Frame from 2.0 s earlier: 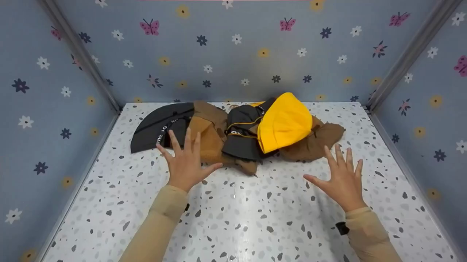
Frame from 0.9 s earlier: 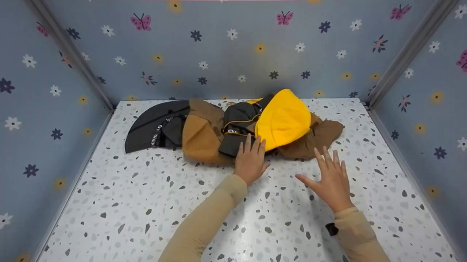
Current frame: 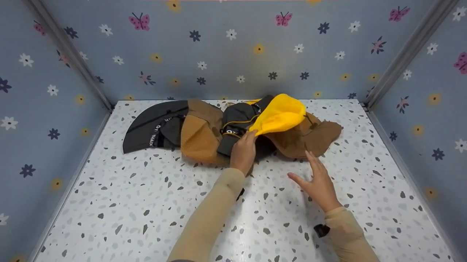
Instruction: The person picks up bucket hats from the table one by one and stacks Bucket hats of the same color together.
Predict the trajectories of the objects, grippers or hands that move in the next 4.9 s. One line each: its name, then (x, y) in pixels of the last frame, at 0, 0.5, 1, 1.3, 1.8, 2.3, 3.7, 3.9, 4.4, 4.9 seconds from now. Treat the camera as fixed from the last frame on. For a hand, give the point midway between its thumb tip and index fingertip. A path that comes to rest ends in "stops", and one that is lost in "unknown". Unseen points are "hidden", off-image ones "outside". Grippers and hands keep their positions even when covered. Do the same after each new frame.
yellow bucket hat: (279, 115) (283, 121) (288, 136) (289, 137) (290, 137) (292, 140) (283, 141) (280, 141) (269, 143) (262, 147)
left hand: (252, 131) (243, 122) (244, 126) (240, 126) (237, 126) (239, 130) (227, 133) (227, 134) (231, 143) (224, 144)
right hand: (292, 158) (294, 154) (308, 149) (317, 150) (315, 146) (320, 146) (310, 150) (307, 151) (294, 156) (289, 159)

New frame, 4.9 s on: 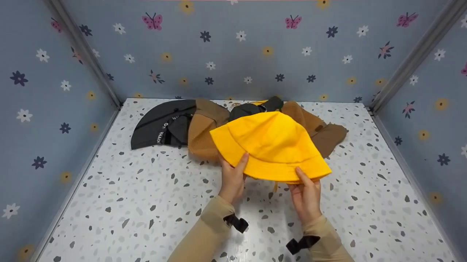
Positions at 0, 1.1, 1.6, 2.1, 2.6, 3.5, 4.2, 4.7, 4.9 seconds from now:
yellow bucket hat: (270, 146) (248, 156) (238, 162) (214, 165) (190, 163) (178, 173) (181, 188) (183, 194) (183, 195)
left hand: (231, 143) (205, 152) (186, 154) (160, 156) (133, 156) (119, 167) (124, 178) (133, 182) (133, 184)
right hand: (296, 159) (284, 159) (272, 164) (251, 165) (230, 162) (218, 171) (216, 182) (216, 188) (216, 189)

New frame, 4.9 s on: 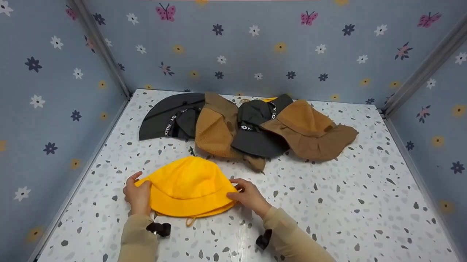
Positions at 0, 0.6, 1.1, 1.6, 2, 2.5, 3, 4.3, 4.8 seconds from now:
left hand: (140, 174) (142, 178) (142, 178) (144, 176) (168, 160) (196, 154) (212, 152) (211, 146) (199, 142)
right hand: (222, 184) (225, 187) (225, 189) (225, 190) (226, 191) (226, 191) (226, 192) (230, 190) (227, 186)

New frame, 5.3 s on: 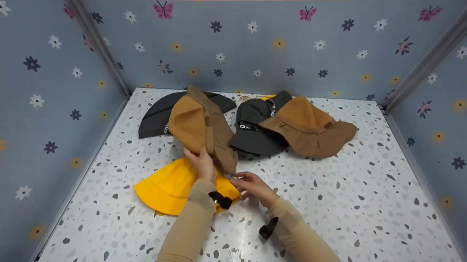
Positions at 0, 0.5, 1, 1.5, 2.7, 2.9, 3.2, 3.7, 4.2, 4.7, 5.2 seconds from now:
brown two-tone bucket hat: (201, 127) (187, 127) (187, 126) (216, 129) (253, 143) (255, 141) (258, 141) (264, 139) (275, 139) stops
left hand: (189, 141) (176, 142) (175, 142) (196, 139) (220, 143) (221, 142) (223, 142) (217, 138) (216, 144) (229, 142) (220, 140)
right hand: (227, 174) (232, 167) (233, 162) (242, 152) (260, 148) (262, 148) (264, 148) (269, 145) (274, 146) (270, 150) (269, 153)

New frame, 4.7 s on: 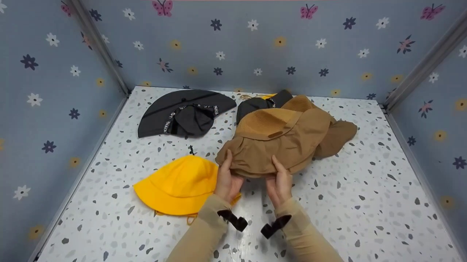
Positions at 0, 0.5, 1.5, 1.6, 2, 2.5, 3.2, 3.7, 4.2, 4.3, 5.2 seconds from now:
brown two-tone bucket hat: (275, 141) (274, 140) (271, 154) (271, 156) (277, 158) (292, 165) (307, 190) stops
left hand: (229, 142) (220, 140) (222, 139) (224, 140) (228, 141) (235, 148) (252, 169) (251, 171) (250, 171) stops
right hand: (271, 149) (269, 153) (302, 148) (301, 150) (305, 158) (320, 166) (334, 190) (333, 194) (332, 193) (332, 194) (356, 194)

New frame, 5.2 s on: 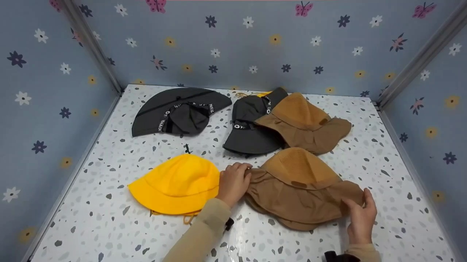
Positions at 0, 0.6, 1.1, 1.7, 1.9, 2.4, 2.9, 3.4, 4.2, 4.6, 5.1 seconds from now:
brown two-tone bucket hat: (303, 124) (303, 124) (303, 124) (303, 124) (303, 124) (303, 121) (301, 123) (300, 122) (299, 118) (294, 113) (292, 112)
left hand: (246, 166) (260, 163) (277, 144) (268, 131) (270, 130) (275, 129) (267, 131) (271, 128) (269, 124) (268, 121) (267, 120)
right hand: (351, 190) (338, 169) (325, 157) (315, 159) stops

